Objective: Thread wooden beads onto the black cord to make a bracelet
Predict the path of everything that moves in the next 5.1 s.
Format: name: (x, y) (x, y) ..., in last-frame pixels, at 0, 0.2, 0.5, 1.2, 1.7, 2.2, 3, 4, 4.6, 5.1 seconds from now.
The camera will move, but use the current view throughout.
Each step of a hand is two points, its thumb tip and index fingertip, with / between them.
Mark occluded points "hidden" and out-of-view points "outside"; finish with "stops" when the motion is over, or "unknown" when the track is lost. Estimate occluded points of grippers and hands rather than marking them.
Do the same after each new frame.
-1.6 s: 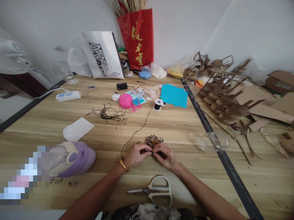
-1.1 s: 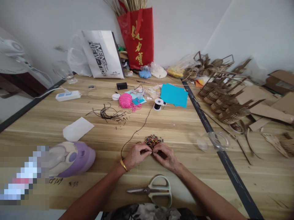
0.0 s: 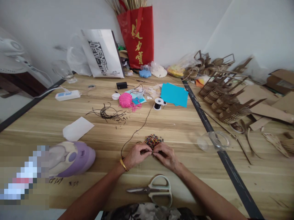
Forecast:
left hand: (150, 153)/(152, 154) (149, 152)/(153, 151) (152, 152)/(154, 150) (144, 155)/(143, 157) (149, 153)/(152, 151) (149, 154)/(150, 155) (150, 153)/(151, 154) stops

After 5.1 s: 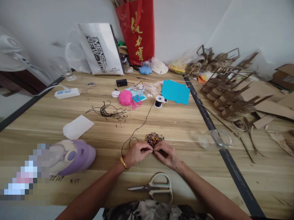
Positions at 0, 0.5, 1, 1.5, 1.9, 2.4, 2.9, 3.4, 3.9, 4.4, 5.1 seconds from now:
right hand: (156, 152)/(154, 152) (156, 151)/(154, 152) (155, 153)/(154, 153) (161, 149)/(156, 150) (155, 153)/(156, 153) (155, 152)/(154, 152) (156, 152)/(154, 152) (160, 148)/(154, 144) (158, 149)/(155, 147) (156, 151)/(154, 148) (156, 151)/(154, 149)

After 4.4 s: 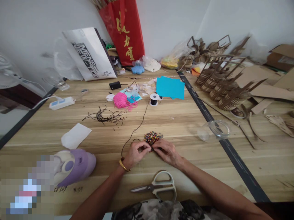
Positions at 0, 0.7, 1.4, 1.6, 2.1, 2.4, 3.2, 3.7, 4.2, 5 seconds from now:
left hand: (150, 149)/(150, 151) (150, 149)/(150, 152) (150, 149)/(150, 152) (150, 150)/(150, 152) (150, 150)/(150, 152) (150, 150)/(151, 152) (150, 150)/(153, 150) (151, 150)/(151, 152) (151, 150)/(151, 152) (137, 137)/(140, 141)
right hand: (155, 150)/(152, 148) (155, 150)/(152, 149) (155, 150)/(152, 149) (155, 151)/(152, 149) (154, 151)/(152, 150) (154, 151)/(152, 150) (154, 151)/(153, 151) (154, 152)/(154, 151) (154, 153)/(153, 152) (156, 155)/(155, 155)

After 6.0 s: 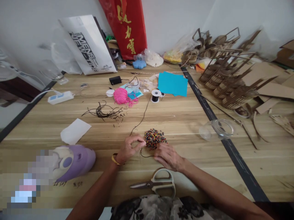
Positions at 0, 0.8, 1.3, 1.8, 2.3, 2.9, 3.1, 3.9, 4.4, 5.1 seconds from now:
left hand: (146, 143)/(145, 146) (152, 153)/(152, 154) (152, 152)/(152, 153) (152, 152)/(152, 153) (153, 153)/(152, 153) (149, 146)/(148, 146) (148, 144)/(146, 145) (147, 143)/(145, 144) stops
right hand: (155, 159)/(155, 159) (154, 155)/(154, 156) (154, 155)/(155, 155) (155, 154)/(155, 156) (155, 154)/(155, 155) (167, 141)/(164, 141) (167, 142)/(164, 144) (163, 143)/(160, 142) (155, 155)/(152, 151) (152, 151)/(149, 148)

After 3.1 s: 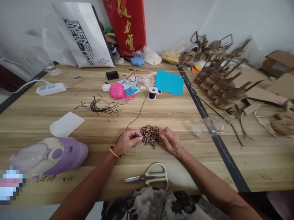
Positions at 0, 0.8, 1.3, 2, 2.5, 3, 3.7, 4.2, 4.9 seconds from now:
left hand: (144, 139)/(141, 140) (143, 138)/(141, 139) (143, 136)/(140, 139) (142, 137)/(140, 139) (141, 136)/(140, 138) (143, 137)/(142, 139) (148, 138)/(148, 140) stops
right hand: (162, 137)/(159, 139) (158, 139)/(156, 137) (150, 150)/(147, 146) (147, 146)/(144, 143) (144, 143)/(142, 142) (148, 140)/(146, 139) (152, 140)/(151, 138) stops

